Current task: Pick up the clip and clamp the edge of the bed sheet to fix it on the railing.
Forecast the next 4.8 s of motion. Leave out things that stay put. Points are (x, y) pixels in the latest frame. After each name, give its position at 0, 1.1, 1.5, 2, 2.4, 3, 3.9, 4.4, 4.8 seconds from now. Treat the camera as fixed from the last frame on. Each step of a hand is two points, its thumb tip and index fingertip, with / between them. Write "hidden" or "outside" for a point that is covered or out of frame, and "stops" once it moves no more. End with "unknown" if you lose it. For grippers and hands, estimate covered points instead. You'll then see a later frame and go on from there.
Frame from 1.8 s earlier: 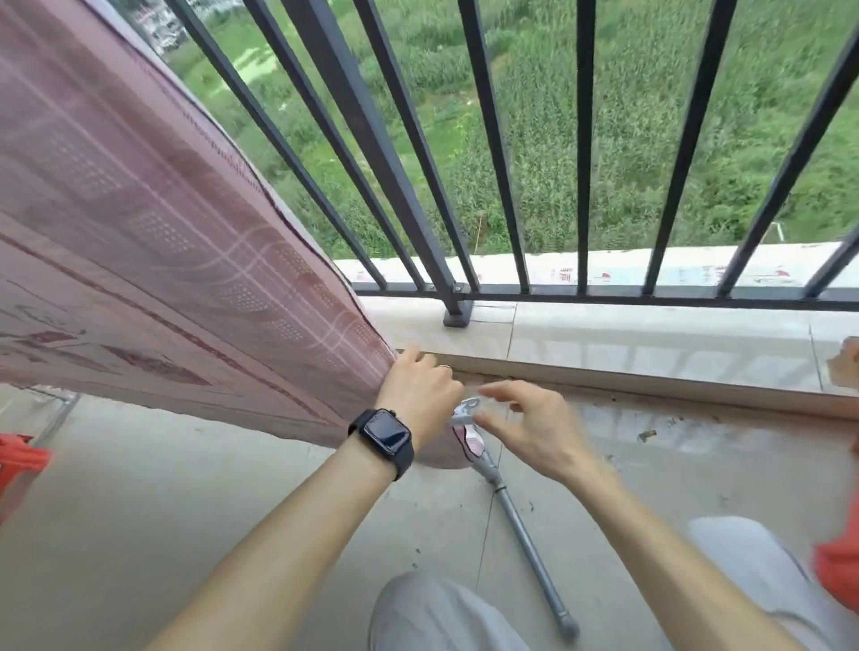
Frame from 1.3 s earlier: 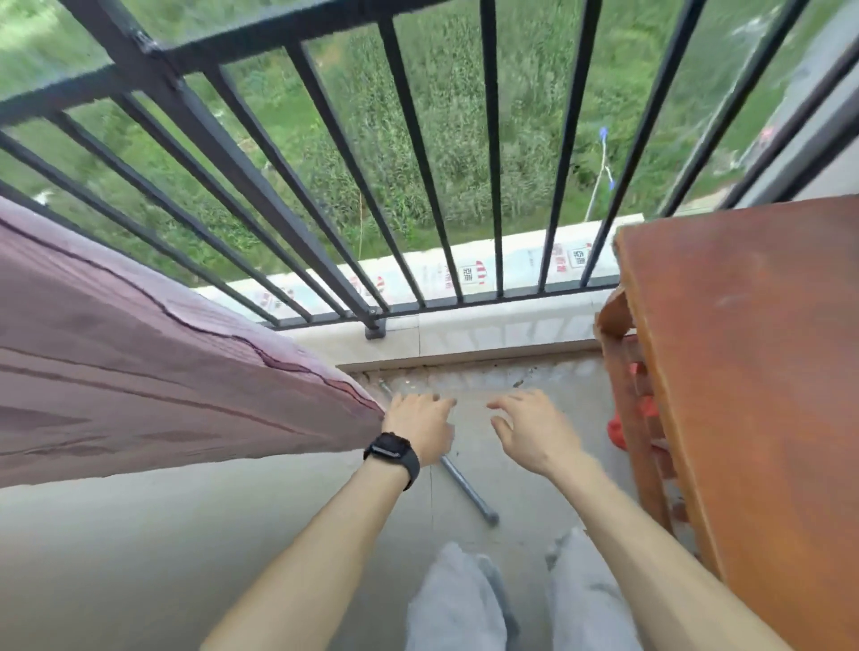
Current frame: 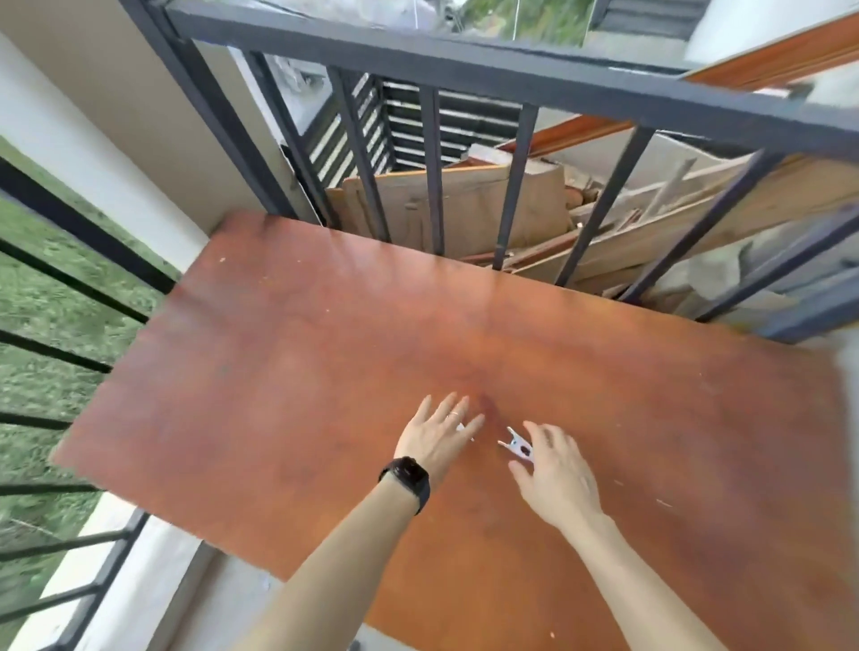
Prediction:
gray clothes clip: (518, 446) outside hidden hidden hidden hidden hidden hidden hidden

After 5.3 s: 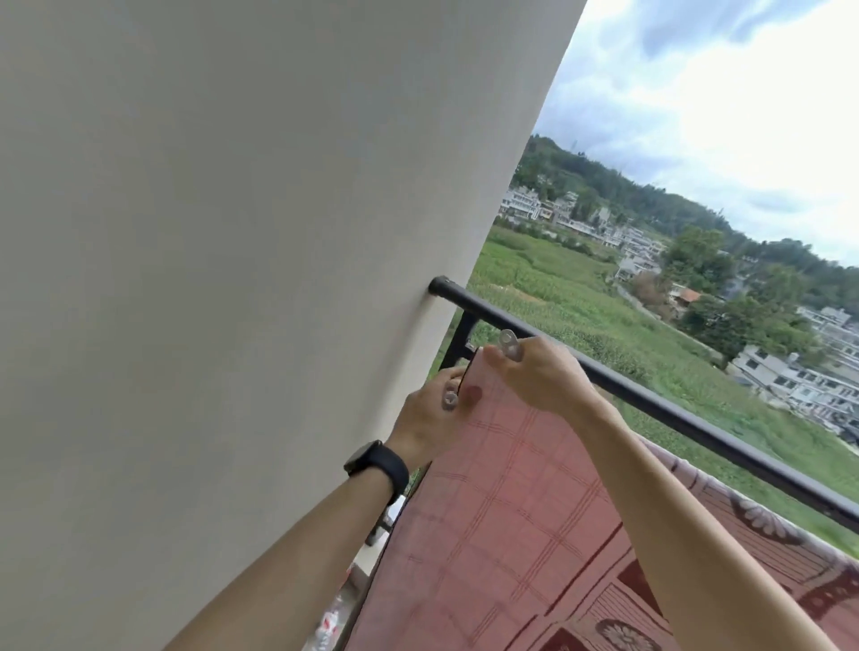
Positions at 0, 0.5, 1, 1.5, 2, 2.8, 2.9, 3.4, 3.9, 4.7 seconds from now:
gray clothes clip: (450, 396) (431, 382) (425, 380) (414, 371) (424, 347) (449, 315) (446, 309) (372, 313) (400, 327) (372, 545)
gray clothes clip: (511, 345) (509, 357) (478, 336) (480, 340) (477, 341) (486, 334) (487, 330) (421, 333) (444, 347) (439, 345)
pink patterned bed sheet: (550, 537) (532, 511) (513, 488) (520, 495) (517, 483) (522, 479) (522, 475) (506, 484) (523, 485) (548, 527)
left hand: (482, 381)/(473, 369) (468, 397)/(466, 384) (460, 393)/(461, 388) (451, 377)/(443, 373) (462, 357)/(450, 353) (491, 336)/(481, 315) (483, 323)/(473, 307) (406, 325)/(407, 313) (431, 338)/(435, 322) (389, 539)/(377, 551)
right hand: (485, 341)/(517, 375) (482, 349)/(494, 374) (468, 336)/(488, 353) (469, 336)/(491, 360) (472, 338)/(481, 355) (476, 335)/(489, 351) (469, 335)/(485, 347) (454, 334)/(453, 336) (455, 337)/(454, 337) (380, 602)/(385, 578)

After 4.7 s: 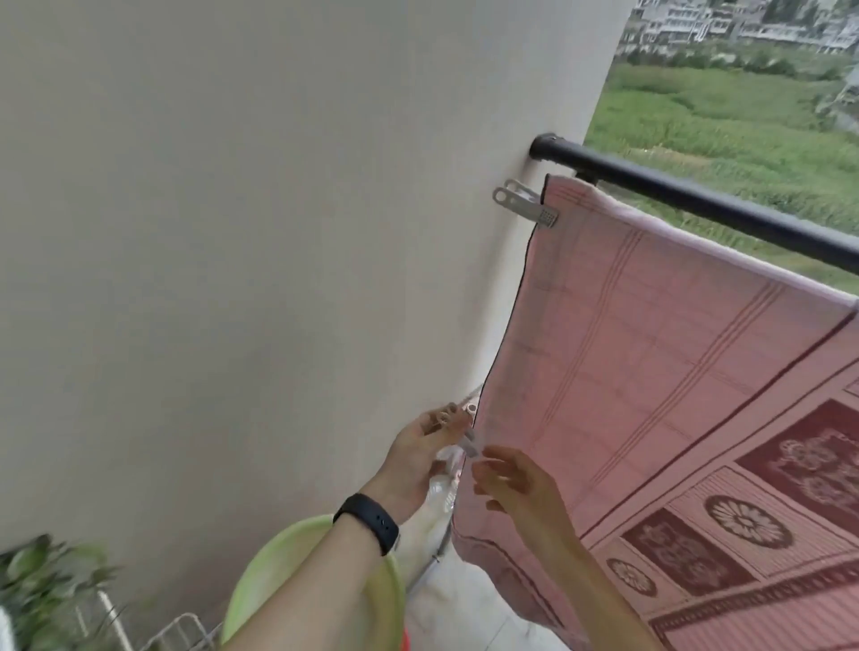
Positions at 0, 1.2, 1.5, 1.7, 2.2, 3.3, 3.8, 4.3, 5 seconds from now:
pink patterned bed sheet: (671, 416) (592, 437) (613, 443) (614, 446) (617, 446) (628, 445) (611, 422) (624, 439) (605, 444)
left hand: (476, 418)/(467, 429) (465, 431)/(475, 394) (482, 423)/(498, 416) (488, 430)/(498, 416) (490, 422)/(493, 411) (483, 408)/(492, 409) (471, 401)/(468, 403) (470, 426)/(480, 403) (467, 417)/(474, 420)
right hand: (473, 473)/(477, 454) (476, 428)/(480, 427) (490, 423)/(487, 428) (493, 421)/(493, 424) (487, 408)/(500, 408) (485, 411)/(496, 410) (459, 403)/(461, 384) (483, 414)/(477, 413) (473, 424)/(474, 425)

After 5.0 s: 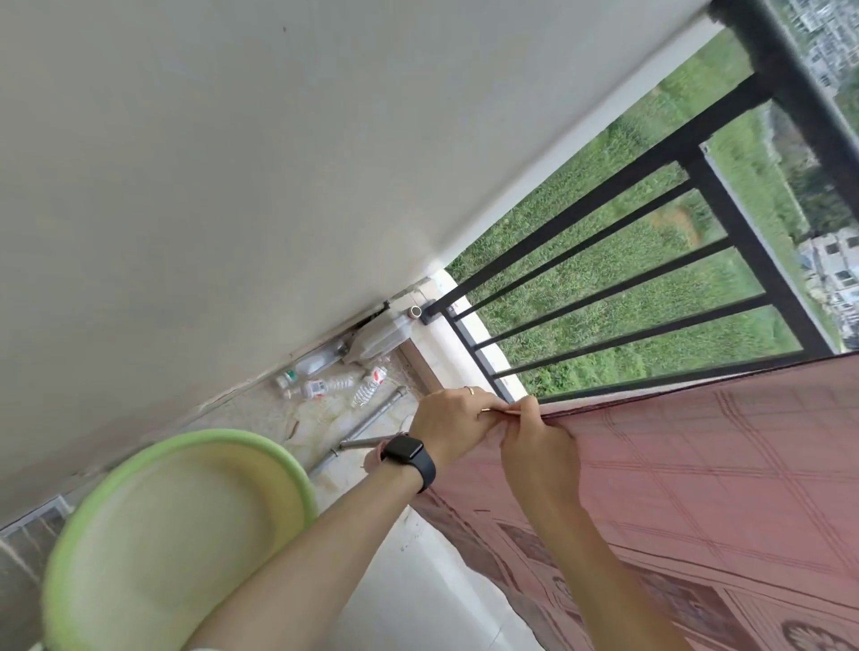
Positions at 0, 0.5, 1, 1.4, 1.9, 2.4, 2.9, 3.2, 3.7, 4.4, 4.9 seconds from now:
gray clothes clip: hidden hidden hidden hidden hidden hidden hidden hidden hidden (388, 408) (407, 423)
pink patterned bed sheet: (691, 503) (668, 514) (673, 511) (648, 524) (587, 491) (567, 499) (567, 492) (552, 495) (535, 498) (526, 499) (527, 502)
left hand: (508, 407)/(507, 404) (452, 432)/(471, 416) (458, 418)/(472, 416) (452, 419)/(457, 417) (436, 423)/(443, 409) (428, 422)/(437, 424) (421, 424)/(421, 426) (418, 430)/(425, 428) (430, 421)/(434, 421) (388, 400)/(385, 388) (401, 426)/(402, 410)
right hand: (516, 421)/(516, 422) (519, 427)/(504, 425) (517, 427)/(505, 422) (459, 438)/(476, 386) (461, 434)/(457, 431) (460, 440)/(448, 430) (424, 431)/(444, 392) (439, 434)/(436, 433) (434, 432)/(428, 423) (432, 428)/(431, 429) (433, 429)/(431, 431)

